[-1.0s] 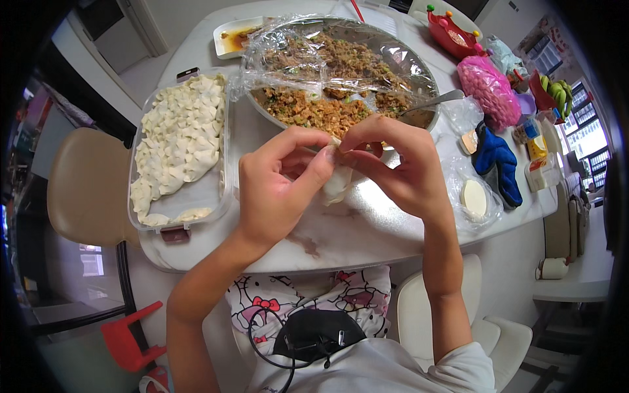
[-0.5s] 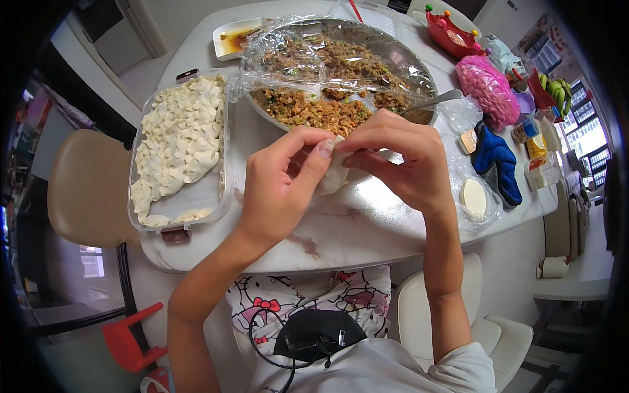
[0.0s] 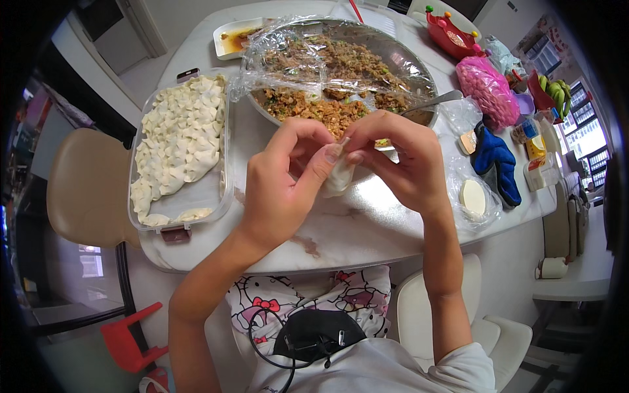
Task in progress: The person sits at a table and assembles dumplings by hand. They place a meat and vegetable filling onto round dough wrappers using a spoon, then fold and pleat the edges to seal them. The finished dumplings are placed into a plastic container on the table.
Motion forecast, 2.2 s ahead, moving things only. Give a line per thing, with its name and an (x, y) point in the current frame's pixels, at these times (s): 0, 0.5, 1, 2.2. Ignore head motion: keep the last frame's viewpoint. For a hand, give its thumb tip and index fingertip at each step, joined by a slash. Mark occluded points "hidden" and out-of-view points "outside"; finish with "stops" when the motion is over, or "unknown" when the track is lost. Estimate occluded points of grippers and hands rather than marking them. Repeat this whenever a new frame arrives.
white pleated dumpling: (339, 171) (351, 184) (270, 196) (210, 163)
left hand: (332, 148)/(327, 139) (355, 206)/(354, 177) (281, 217)/(272, 190) (220, 168)/(208, 158)
right hand: (351, 157)/(354, 142) (352, 160)/(353, 133) (352, 146)/(332, 121) (324, 186)/(320, 178)

